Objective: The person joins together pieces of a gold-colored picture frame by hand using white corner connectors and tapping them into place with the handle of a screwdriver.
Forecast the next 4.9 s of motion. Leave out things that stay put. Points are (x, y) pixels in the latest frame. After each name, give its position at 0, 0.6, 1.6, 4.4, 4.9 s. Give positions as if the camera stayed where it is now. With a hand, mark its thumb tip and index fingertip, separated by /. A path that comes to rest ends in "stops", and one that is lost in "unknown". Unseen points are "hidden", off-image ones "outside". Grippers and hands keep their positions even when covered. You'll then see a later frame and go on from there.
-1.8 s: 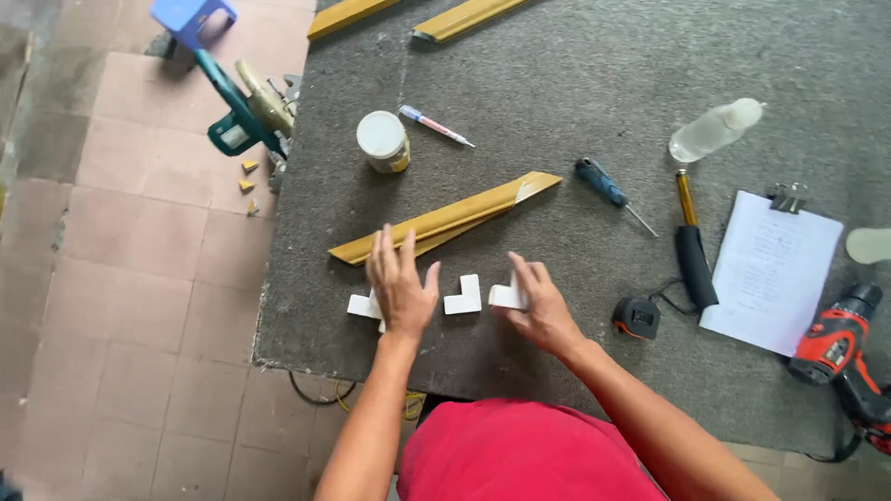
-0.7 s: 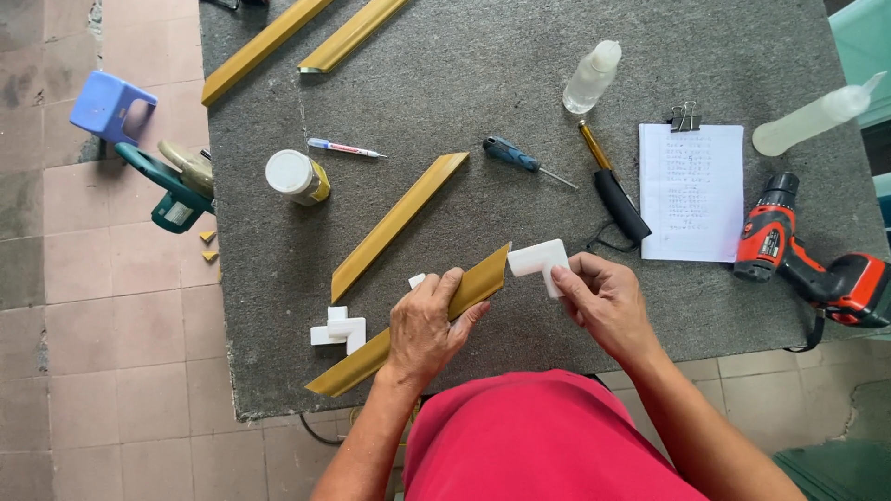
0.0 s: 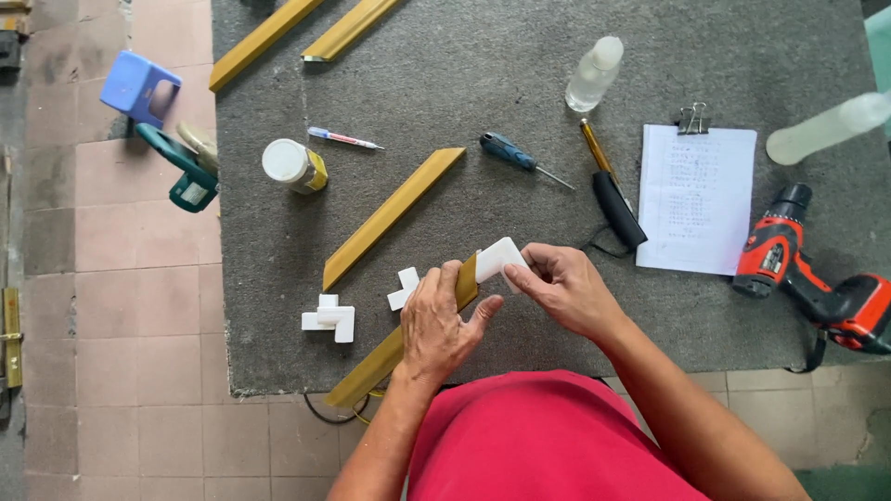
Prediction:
short gold frame piece: (406, 334) (370, 310) (368, 295) (385, 239) (406, 245)
white corner connector: (503, 260) (476, 217) (494, 218) (524, 213) (540, 212)
blue-handled screwdriver: (519, 157) (512, 156) (578, 213) (590, 222) (694, 236)
left hand: (499, 296)/(463, 271) (467, 242)/(430, 250) (474, 243)/(436, 236) (477, 229)/(462, 217) (494, 224)/(469, 214)
right hand: (508, 269)/(523, 288) (527, 160)/(513, 164) (619, 242)/(614, 274) (633, 284)/(627, 307) (703, 298)/(684, 320)

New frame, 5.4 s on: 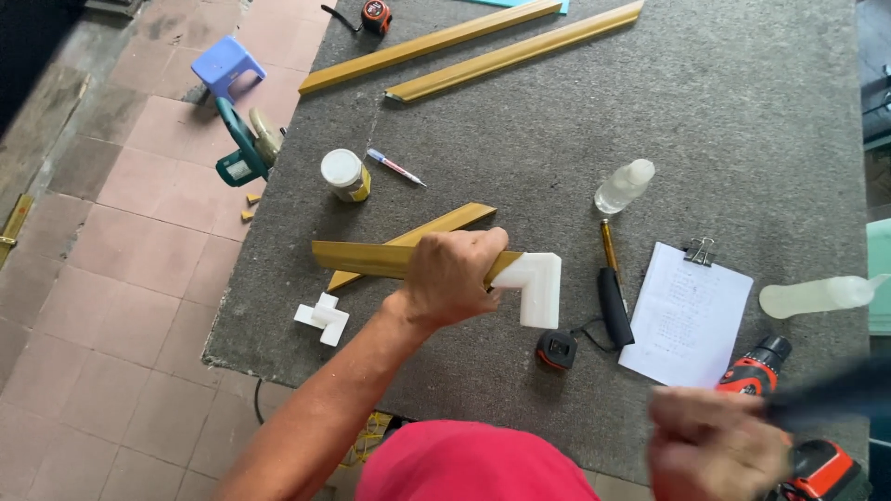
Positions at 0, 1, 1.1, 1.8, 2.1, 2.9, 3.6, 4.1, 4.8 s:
short gold frame piece: (415, 262) (489, 300) (491, 307) (460, 315) (469, 317) (469, 325) (467, 347) (470, 355) (444, 377)
white corner connector: (535, 281) (586, 274) (593, 288) (611, 313) (634, 363) (607, 371) (591, 362) (611, 354) (571, 361)
blue-handled screwdriver: (807, 404) (698, 355) (675, 360) (779, 364) (687, 316) (650, 353) (625, 316) (674, 333) (602, 317)
left hand: (490, 279)/(486, 262) (547, 299)/(535, 285) (546, 309)/(527, 298) (516, 328)/(512, 321) (522, 332)/(529, 327) (574, 375)/(537, 334) (575, 366)/(518, 348) (590, 363)/(530, 341) (548, 376)/(505, 360)
right hand: (702, 405)/(668, 420) (670, 408)/(653, 376) (673, 405)/(648, 379) (773, 388)/(728, 382) (669, 349)/(637, 327) (599, 380)/(600, 375) (586, 342)/(587, 339) (621, 343)/(622, 336) (574, 340)/(577, 341)

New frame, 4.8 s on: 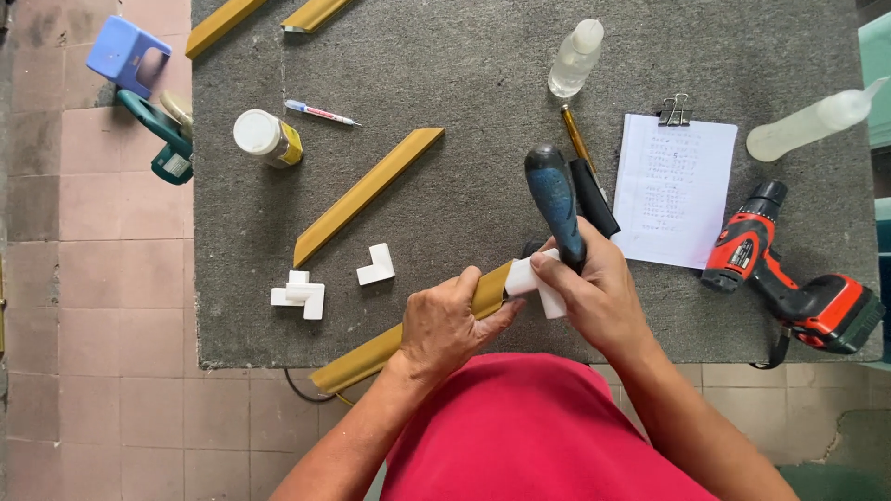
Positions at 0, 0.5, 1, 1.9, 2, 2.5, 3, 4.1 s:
short gold frame piece: (414, 331) (398, 303) (398, 304) (393, 264) (382, 266) (396, 279) (402, 276) (388, 271)
white corner connector: (539, 278) (540, 289) (530, 291) (524, 245) (508, 243) (526, 234) (514, 232) (519, 252)
blue-handled screwdriver: (561, 223) (591, 241) (563, 237) (786, 273) (575, 245) (678, 224) (619, 217) (801, 281)
left hand: (521, 300)/(475, 295) (519, 299)/(479, 279) (517, 302)/(473, 287) (500, 258)/(453, 246) (491, 250)/(447, 245) (538, 286)/(460, 253) (528, 275)/(464, 256) (532, 300)/(455, 256)
right hand: (536, 256)/(541, 256) (550, 265)/(551, 264) (537, 265)/(540, 270) (738, 303)/(706, 285) (622, 276)/(598, 284) (703, 271)/(658, 274) (629, 225)/(590, 233) (737, 293)/(685, 291)

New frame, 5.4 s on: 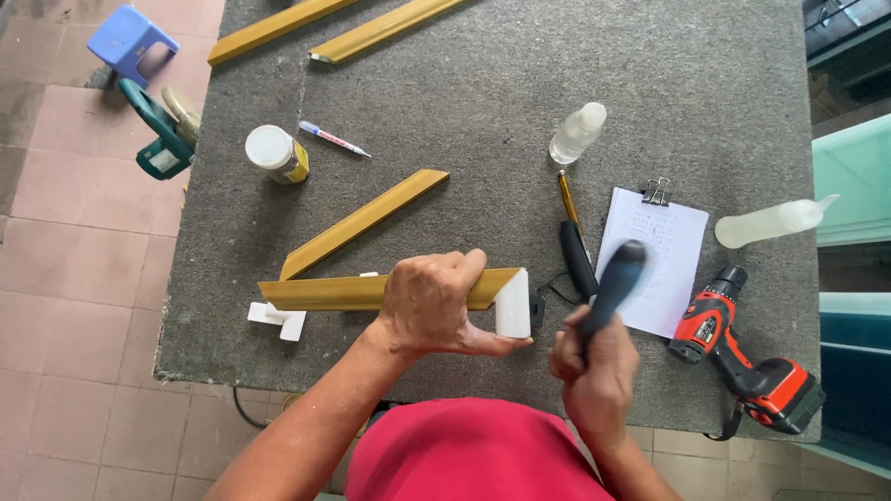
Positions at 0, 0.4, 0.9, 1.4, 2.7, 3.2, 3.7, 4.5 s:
short gold frame piece: (390, 291) (296, 264) (259, 335) (222, 359) (328, 214) (317, 147) (311, 177) (269, 160)
white corner connector: (512, 302) (265, 170) (138, 314) (68, 356) (152, 88) (130, 63) (102, 33) (106, 101)
white corner connector: (367, 284) (367, 284) (367, 284) (360, 270) (506, 330) (512, 336) (511, 295) (438, 188)
blue-handled screwdriver: (607, 299) (497, 268) (451, 286) (451, 286) (451, 286) (451, 286) (451, 286) (721, 343)
left hand: (530, 340)/(466, 286) (278, 207)/(273, 199) (243, 323)/(203, 338) (190, 360)/(193, 355) (349, 178)/(341, 194) (376, 139)/(377, 169) (335, 143)/(327, 161) (251, 113)/(253, 128)
right hand: (593, 327)/(562, 331) (499, 287)/(503, 282) (412, 314)/(401, 292) (366, 287)/(360, 266) (488, 316)/(492, 323) (492, 318)/(500, 328) (516, 293)/(499, 279) (670, 336)/(635, 283)

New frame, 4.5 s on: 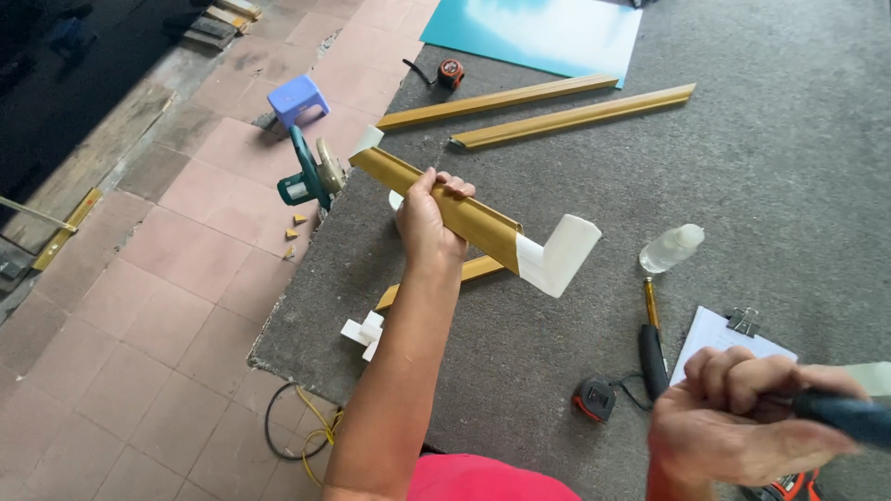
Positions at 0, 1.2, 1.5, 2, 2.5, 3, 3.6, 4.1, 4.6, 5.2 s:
short gold frame piece: (439, 203) (527, 194) (540, 195) (541, 205) (535, 213) (493, 325) (511, 314) stops
short gold frame piece: (471, 270) (471, 270) (471, 270) (471, 270) (471, 270) (471, 270) (471, 270) (471, 270) (478, 261) (512, 293)
white corner connector: (366, 141) (465, 106) (482, 99) (481, 121) (507, 110) (420, 390) (434, 395) stops
white corner connector: (560, 256) (636, 273) (648, 280) (650, 274) (606, 317) (573, 277) stops
white corner connector: (373, 338) (373, 338) (373, 338) (373, 338) (373, 338) (373, 338) (379, 336) (524, 353) (617, 390) (633, 363)
blue-handled screwdriver: (833, 415) (636, 347) (641, 353) (701, 420) (701, 379) (603, 321) (556, 324) stops
left hand: (436, 169)/(436, 179) (541, 161)/(532, 170) (551, 158)/(541, 168) (552, 171)/(539, 179) (547, 183)/(537, 195) (507, 326)/(503, 309) (394, 343)/(374, 319) (515, 306)/(498, 328) (511, 265)/(510, 240) (543, 344)/(551, 301)
right hand: (782, 406)/(746, 364) (633, 382)/(614, 371) (629, 378)/(610, 364) (629, 381)/(638, 367) (660, 379)/(640, 372) (602, 338)/(608, 344) (537, 361)/(555, 342) (510, 375)/(526, 329) (638, 376)/(611, 384) (645, 372)/(645, 355)

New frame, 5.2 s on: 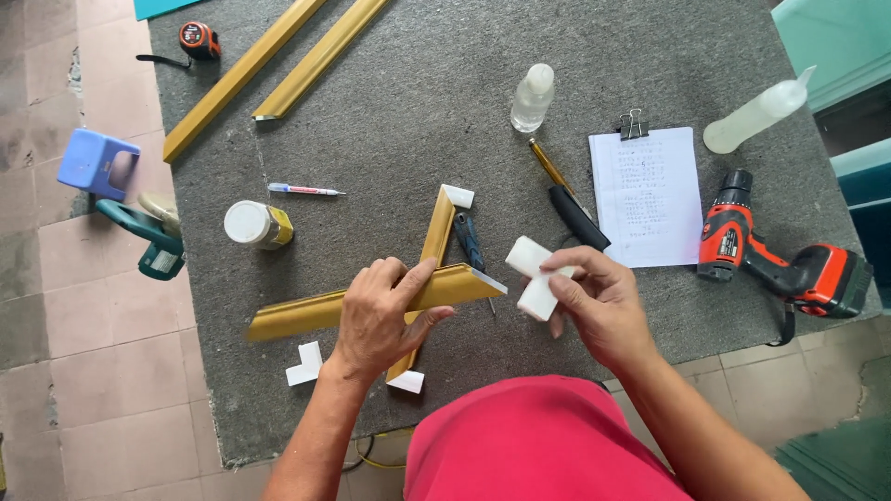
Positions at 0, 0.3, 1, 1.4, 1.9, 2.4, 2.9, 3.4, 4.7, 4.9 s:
short gold frame piece: (376, 301) (376, 313) (402, 344) (404, 361) (412, 368) (344, 384) (291, 431) (318, 391) (340, 364) (344, 361)
white corner connector: (539, 274) (561, 272) (557, 300) (579, 343) (597, 370) (478, 352) (386, 386) (420, 379) (453, 362) (450, 360)
blue-handled screwdriver: (472, 250) (472, 250) (472, 250) (472, 250) (472, 250) (472, 250) (481, 241) (558, 318) (543, 295) (516, 310)
left hand: (451, 309)/(434, 261) (463, 314)/(444, 271) (483, 322)/(464, 317) (527, 338)/(482, 325) (564, 355)/(499, 341) (474, 347)/(424, 330) (404, 365)/(364, 345) (439, 348)/(394, 326) (413, 317)/(416, 317) (408, 317)/(415, 315)
right hand: (552, 280)/(546, 259) (555, 277)/(563, 249) (549, 298)/(539, 284) (541, 341)/(543, 306) (577, 383)/(585, 302) (534, 287)/(537, 234) (508, 261)/(514, 260) (587, 347)/(577, 354) (578, 335)/(555, 337) (563, 341)/(539, 340)

